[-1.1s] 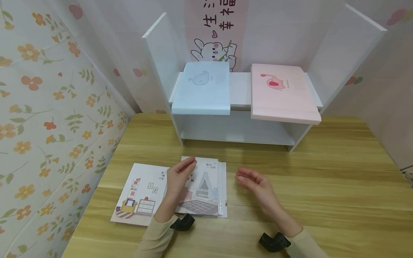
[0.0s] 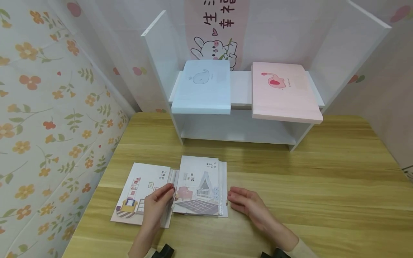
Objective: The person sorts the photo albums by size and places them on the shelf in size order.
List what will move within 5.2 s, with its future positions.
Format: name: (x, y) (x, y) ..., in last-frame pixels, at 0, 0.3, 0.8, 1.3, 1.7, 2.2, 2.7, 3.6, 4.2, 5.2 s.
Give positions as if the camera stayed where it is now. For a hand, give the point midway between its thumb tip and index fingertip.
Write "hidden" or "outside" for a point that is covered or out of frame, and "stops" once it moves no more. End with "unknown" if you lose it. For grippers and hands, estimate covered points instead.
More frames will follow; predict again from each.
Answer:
album stack with pink armchair and canopy cover: (201, 186) (201, 186) (202, 186) (202, 184) (203, 184) (203, 184) (207, 176) (215, 145) (212, 135) (209, 131)
left hand: (175, 188) (176, 195) (179, 199) (180, 198) (182, 201) (183, 201) (186, 196) (194, 160) (191, 146) (189, 142)
right hand: (233, 192) (234, 195) (233, 197) (230, 197) (227, 199) (227, 200) (231, 194) (239, 163) (235, 149) (230, 143)

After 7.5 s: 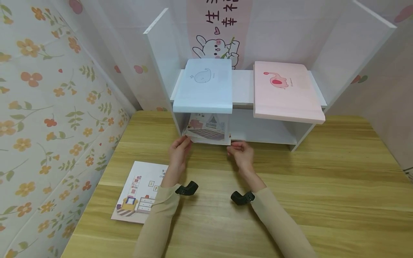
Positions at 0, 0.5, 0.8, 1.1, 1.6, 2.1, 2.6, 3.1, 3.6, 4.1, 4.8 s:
left hand: (190, 138) (184, 145) (179, 150) (172, 156) (157, 166) (136, 178) (122, 192) (123, 196) (122, 197) (124, 198) (129, 202)
right hand: (231, 147) (226, 157) (217, 165) (207, 174) (190, 190) (181, 204) (178, 208) (176, 209) (172, 211) (168, 219) (173, 213)

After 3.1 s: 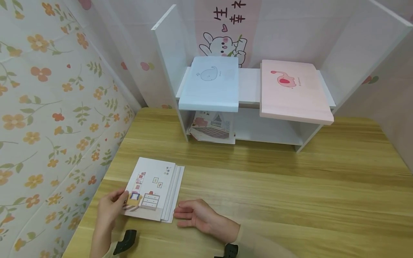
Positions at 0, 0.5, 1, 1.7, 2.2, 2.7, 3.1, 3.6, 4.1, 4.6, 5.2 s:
album stack with yellow sofa and dresser cover: (152, 189) (153, 189) (152, 191) (157, 191) (165, 184) (181, 174) (195, 164) (209, 159) (220, 155) (245, 143) (260, 137)
left hand: (127, 192) (127, 193) (128, 194) (134, 198) (141, 196) (157, 187) (171, 179) (184, 172) (194, 167) (219, 152) (237, 142)
right hand: (179, 207) (176, 209) (172, 216) (176, 210) (185, 203) (203, 193) (217, 187) (231, 182) (243, 180) (267, 168) (283, 157)

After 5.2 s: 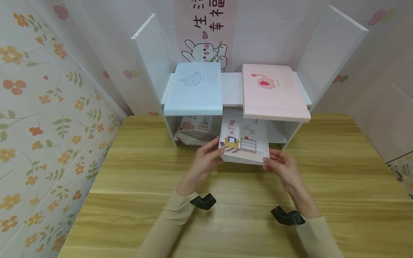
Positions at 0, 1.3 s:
album stack with yellow sofa and dresser cover: (244, 138) (251, 132)
left hand: (224, 144) (235, 137)
right hand: (268, 156) (275, 150)

